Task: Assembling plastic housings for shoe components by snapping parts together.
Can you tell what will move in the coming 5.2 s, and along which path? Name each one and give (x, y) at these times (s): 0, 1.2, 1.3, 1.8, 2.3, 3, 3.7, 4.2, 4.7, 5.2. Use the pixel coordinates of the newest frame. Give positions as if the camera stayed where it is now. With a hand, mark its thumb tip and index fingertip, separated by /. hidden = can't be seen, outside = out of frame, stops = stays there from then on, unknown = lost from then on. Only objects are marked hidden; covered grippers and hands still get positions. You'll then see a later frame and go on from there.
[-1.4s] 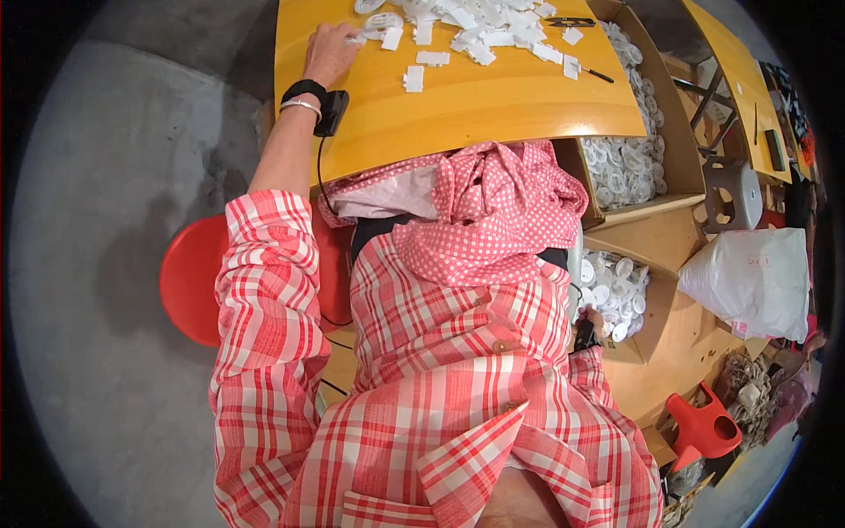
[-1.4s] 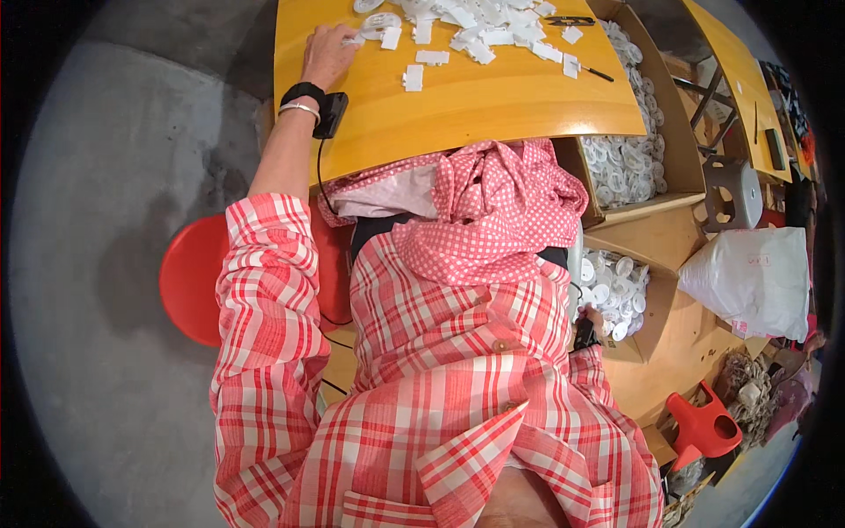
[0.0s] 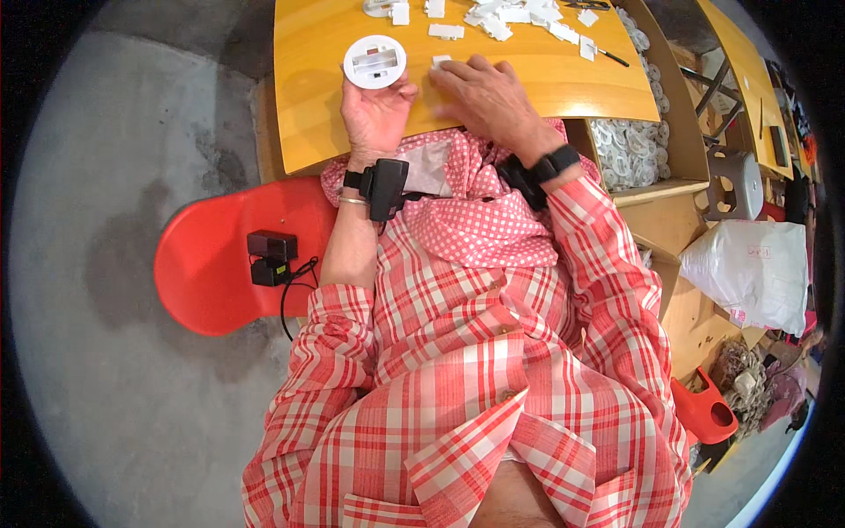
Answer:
round white plastic housing: (374, 62) (449, 62) (453, 65) (457, 68) (455, 68) (458, 66) (457, 67) (459, 68) (477, 71) (484, 74)
white rectangular battery cover: (441, 63) (503, 98) (508, 88) (459, 59) (457, 61) (455, 63) (454, 65) (457, 66) (472, 69) (477, 72)
left hand: (343, 70)/(375, 51) (409, 50)/(449, 48) (414, 51)/(452, 49) (421, 53)/(455, 49) (421, 54)/(453, 48) (426, 56)/(456, 49) (427, 56)/(454, 49) (428, 58)/(454, 49) (445, 59)/(464, 53) (483, 76)/(482, 66)
right hand: (444, 110)/(438, 73) (515, 107)/(514, 99) (521, 93)/(524, 87) (479, 60)/(491, 52) unknown

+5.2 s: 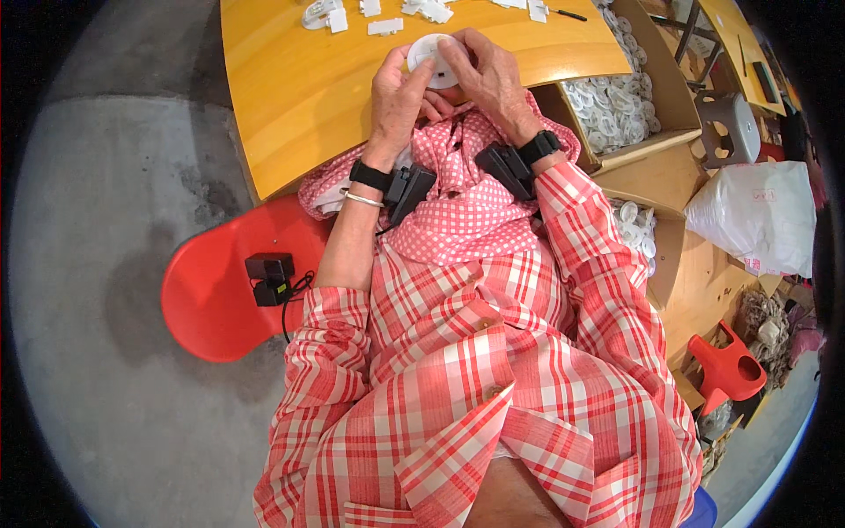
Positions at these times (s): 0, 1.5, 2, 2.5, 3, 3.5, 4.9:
round white plastic housing: (437, 61) (431, 52) (439, 46) (434, 62) (475, 56) (501, 18) hidden
white rectangular battery cover: (437, 58) (431, 51) (439, 44) (434, 61) (475, 54) (501, 17) hidden
left hand: (434, 64)/(434, 52) (427, 39)/(422, 45) (433, 36)/(431, 44) (432, 55)/(429, 57) (394, 40)/(398, 47) (387, 13)/(373, 13) (320, 44)/(364, 27)
right hand: (447, 45)/(453, 47) (447, 48)/(446, 38) (452, 50)/(458, 38) (447, 59)/(450, 49) (494, 51)/(485, 45) (522, 15)/(516, 9) (592, 264)/(583, 270)

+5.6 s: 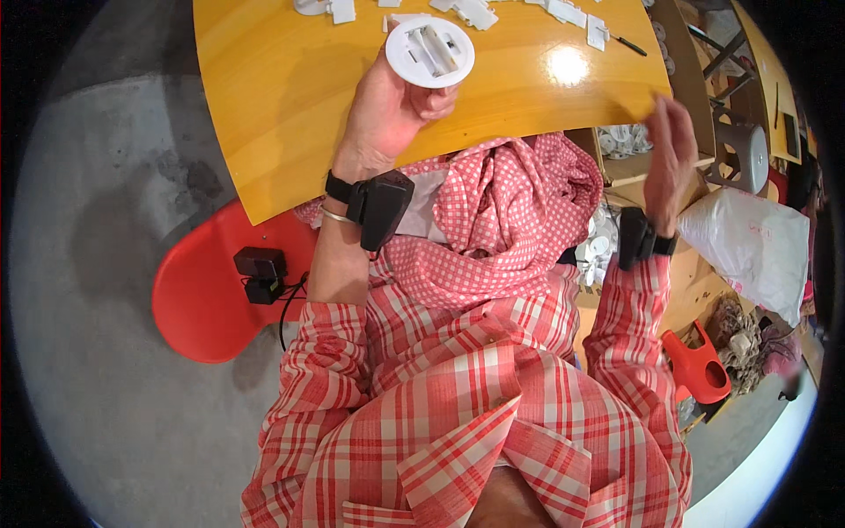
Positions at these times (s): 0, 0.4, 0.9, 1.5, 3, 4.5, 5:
round white plastic housing: (429, 51) (432, 98) (407, 68) (368, 52) (453, 38) hidden hidden
white rectangular battery cover: (396, 21) (396, 21) (396, 21) (433, 62) (457, 28) hidden hidden
left hand: (383, 25)/(448, 49) (395, 40)/(439, 56) (347, 78)/(404, 56) (304, 71)/(361, 31) (380, 23)/(451, 15) unknown
right hand: (658, 110)/(653, 97) (452, 77)/(455, 70) (446, 52)/(448, 61) (453, 136)/(439, 85) (479, 21)/(494, 14) unknown

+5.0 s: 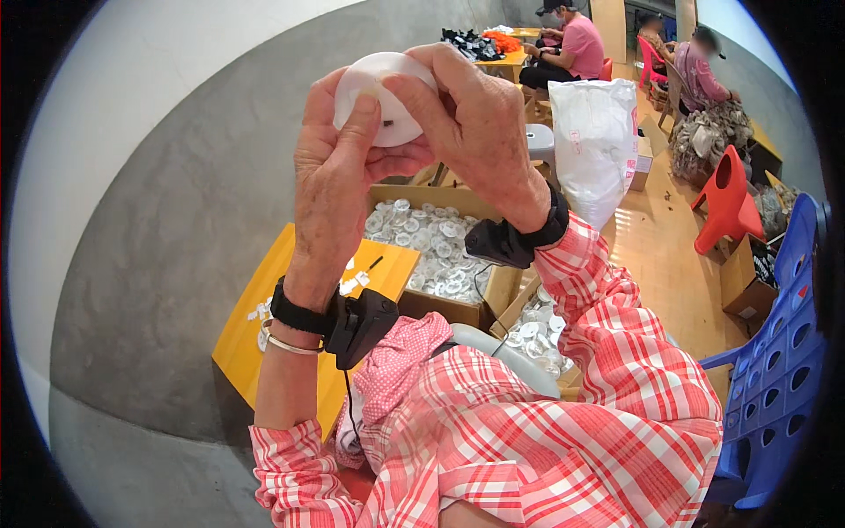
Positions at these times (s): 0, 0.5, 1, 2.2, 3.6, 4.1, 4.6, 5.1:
round white plastic housing: (385, 99) (331, 128) (309, 184) (282, 241) (270, 246) (298, 262) (412, 281) hidden
white rectangular battery cover: (385, 98) (332, 127) (306, 185) (282, 241) (270, 245) (297, 262) (413, 279) hidden
left hand: (366, 93)/(378, 78) (319, 121)/(335, 113) (296, 193)/(300, 176) (270, 232)/(268, 218) (248, 232)/(264, 221) (285, 262)/(288, 242) (373, 298)/(376, 291) (283, 359)/(278, 356)
right hand: (393, 89)/(414, 70) (346, 111)/(357, 100) (325, 179)/(316, 153) (303, 236)/(273, 200) (270, 231)/(264, 210) (300, 251)/(295, 238) (416, 276)/(412, 267) (590, 302)/(593, 309)

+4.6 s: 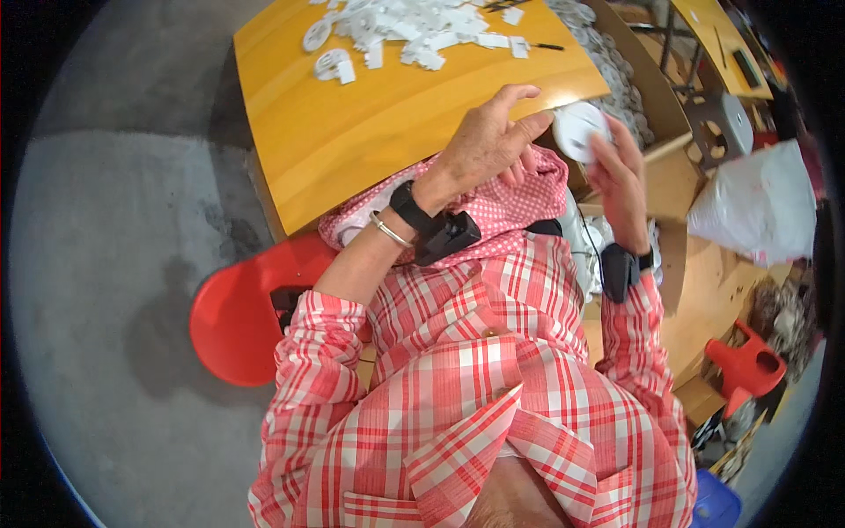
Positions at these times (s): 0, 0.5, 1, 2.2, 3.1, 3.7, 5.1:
round white plastic housing: (330, 63) (330, 63) (343, 99) (394, 108) (447, 190) (519, 156) (675, 261)
white rectangular battery cover: (346, 71) (346, 71) (346, 71) (450, 107) (559, 172) (547, 123) (653, 134)
left hand: (542, 120)/(539, 104) (333, 89)/(327, 81) (347, 102)/(351, 81) (396, 101)/(383, 84) (352, 58)/(438, 61) (405, 72)/(435, 24) (429, 63)/outside
right hand: (595, 137)/(590, 117) (637, 268)/(633, 274) (636, 255)/(641, 258) (457, 93)/(451, 77) (543, 87)/(527, 83) (528, 63)/(504, 63) (601, 58)/(604, 40)

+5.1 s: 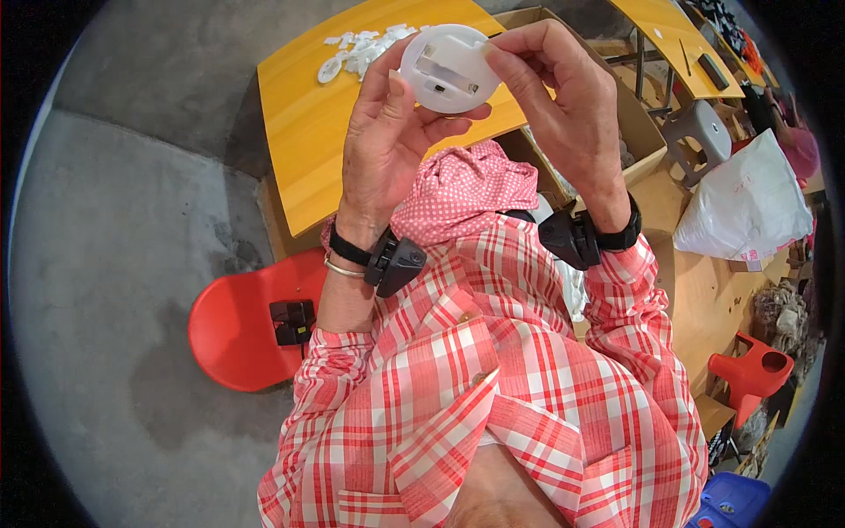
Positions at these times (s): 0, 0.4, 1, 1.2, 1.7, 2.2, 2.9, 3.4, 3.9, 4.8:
round white plastic housing: (450, 69) (457, 65) (462, 65) (463, 62) (464, 70) (467, 73) (472, 83) (525, 49) (644, 28) (640, 25)
white rectangular battery cover: (458, 53) (457, 60) (460, 60) (461, 57) (464, 66) (465, 73) (473, 84) (525, 50) (643, 27) (639, 26)
left hand: (393, 78)/(413, 40) (400, 77)/(418, 36) (407, 76)/(421, 35) (408, 76)/(421, 34) (407, 77)/(426, 39) (454, 78)/(437, 46) (476, 64)/(472, 46) (518, 33)/(525, 24) (654, 10)/(643, 7) (631, 19)/(639, 8)
right hand: (497, 60)/(500, 49) (487, 58)/(495, 47) (489, 59)/(498, 44) (491, 57)/(499, 37) (498, 56)/(520, 51) (510, 76)/(508, 51) (521, 88)/(506, 66) (576, 51)/(558, 33) (650, 21)/(675, 26) (663, 44)/(671, 16)

